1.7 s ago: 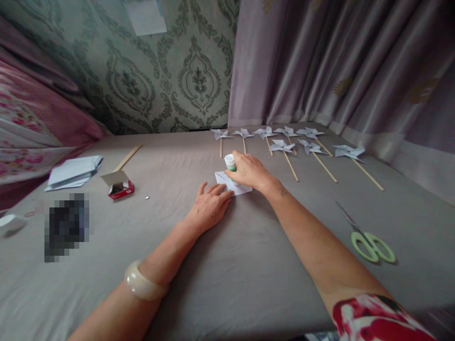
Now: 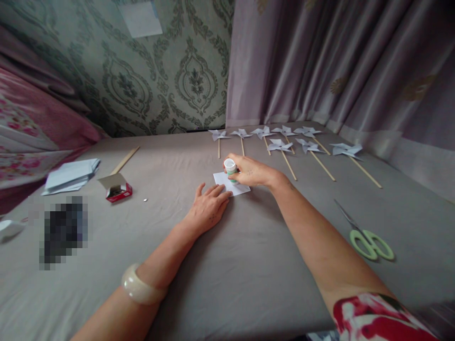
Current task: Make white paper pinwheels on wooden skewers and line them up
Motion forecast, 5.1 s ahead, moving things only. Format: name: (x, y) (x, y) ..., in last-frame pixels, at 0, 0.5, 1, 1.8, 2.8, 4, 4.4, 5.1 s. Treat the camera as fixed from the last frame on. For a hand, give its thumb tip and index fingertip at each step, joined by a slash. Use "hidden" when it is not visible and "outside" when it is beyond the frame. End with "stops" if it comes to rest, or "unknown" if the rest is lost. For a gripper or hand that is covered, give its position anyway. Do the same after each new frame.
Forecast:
green and white glue bottle: (231, 170) (238, 150) (201, 147) (164, 165) (127, 173) (135, 177) stops
left hand: (227, 201)/(232, 195) (226, 199)/(232, 194) (199, 173)/(194, 161) (176, 172)/(176, 171) (137, 178)/(131, 175) (144, 182)/(136, 181) (135, 185)/(123, 188) (225, 200)/(229, 195)
right hand: (231, 177)/(224, 169) (233, 158)/(232, 145) (214, 146)/(214, 151) (206, 174)/(205, 186) (244, 180)/(247, 181) (240, 187)/(240, 187) (237, 193)/(236, 192) (235, 194)/(235, 196)

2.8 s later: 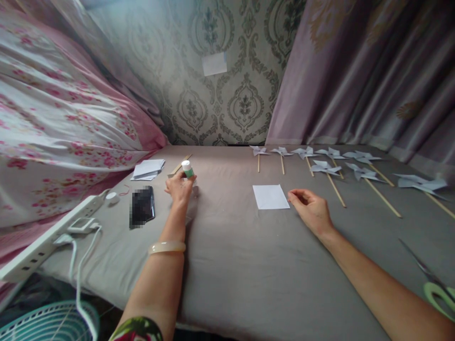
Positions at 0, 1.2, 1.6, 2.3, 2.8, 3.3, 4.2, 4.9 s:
left hand: (194, 176)/(190, 174) (198, 180)/(192, 178) (193, 181)/(184, 182) (265, 209)/(269, 205) (267, 207)/(264, 210) (262, 207)/(265, 210) (266, 204)/(266, 206) (267, 204)/(266, 207)
right hand: (288, 193)/(289, 195) (283, 199)/(282, 200) (278, 205)/(276, 204) (275, 206)/(274, 208) (272, 208)/(272, 205) (272, 211)/(270, 213) (274, 206)/(273, 202) (275, 205)/(271, 201)

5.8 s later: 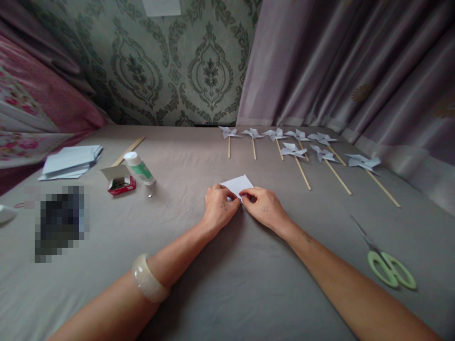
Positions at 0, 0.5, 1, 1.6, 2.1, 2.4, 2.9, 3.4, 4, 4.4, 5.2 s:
white paper square (pinwheel head): (237, 188) (235, 192) (236, 190) (240, 191) (241, 190) (241, 195) (244, 199) (245, 198) stops
left hand: (237, 199)/(238, 201) (219, 193)/(225, 188) (237, 204)/(231, 200) (229, 202)/(229, 200) (222, 197)/(229, 197) (223, 193)/(229, 193) (222, 195)/(233, 194) (234, 211)/(241, 213) (236, 215)/(241, 215) (238, 217)/(239, 218) (239, 218)/(242, 215)
right hand: (245, 198)/(238, 195) (247, 198)/(238, 199) (249, 196)/(238, 196) (266, 195)/(258, 186) (255, 201)/(247, 199) (248, 210)/(244, 210) (244, 217)/(239, 218) (245, 217)/(244, 219) (248, 211)/(245, 215) (248, 207)/(245, 208) (248, 205)/(245, 204)

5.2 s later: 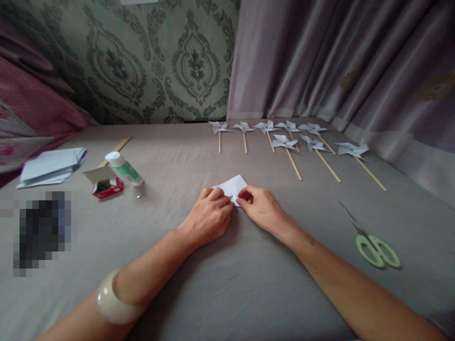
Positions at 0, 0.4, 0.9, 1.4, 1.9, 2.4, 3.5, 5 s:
left hand: (230, 213)/(234, 210) (231, 213)/(233, 210) (230, 213)/(232, 212) (231, 213)/(234, 212) (231, 213)/(232, 212) (226, 205)/(229, 205) (226, 202)/(224, 193) (224, 196)/(226, 195)
right hand: (239, 199)/(237, 198) (240, 199)/(236, 199) (239, 198)/(233, 198) (239, 199)/(232, 199) (240, 201)/(235, 203) (239, 202)/(237, 207) (260, 187)/(252, 183) (239, 209)/(238, 204)

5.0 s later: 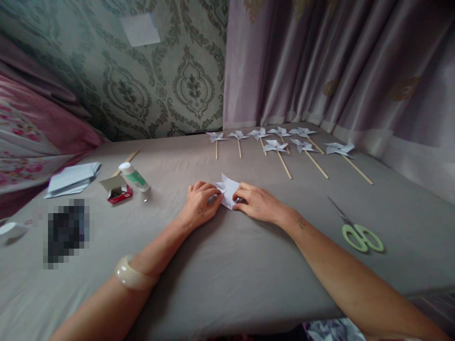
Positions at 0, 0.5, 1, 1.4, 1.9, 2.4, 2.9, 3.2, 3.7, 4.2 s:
left hand: (220, 196)/(222, 195) (221, 205)/(228, 204) (219, 201)/(226, 202) (216, 206)/(223, 208) (221, 203)/(225, 200) (220, 206)/(227, 203) stops
right hand: (234, 207)/(234, 203) (236, 203)/(233, 200) (231, 206)/(231, 205) (230, 211)/(229, 213) (230, 211)/(230, 215) (231, 206)/(230, 210) (231, 198)/(229, 200) stops

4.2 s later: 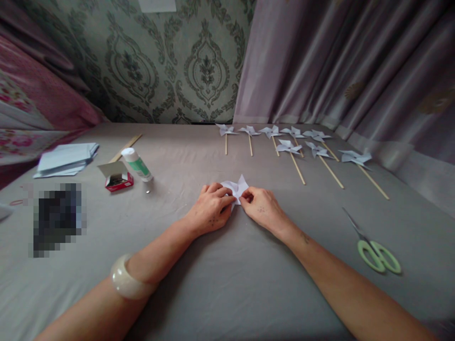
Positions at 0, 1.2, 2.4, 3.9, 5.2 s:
left hand: (231, 206)/(238, 204) (232, 206)/(237, 205) (218, 190)/(223, 190) (218, 188)/(221, 189) (221, 193)/(226, 191)
right hand: (243, 198)/(240, 200) (242, 198)/(234, 195) (243, 199)/(239, 202) (253, 208)/(246, 194) (231, 205)/(233, 206)

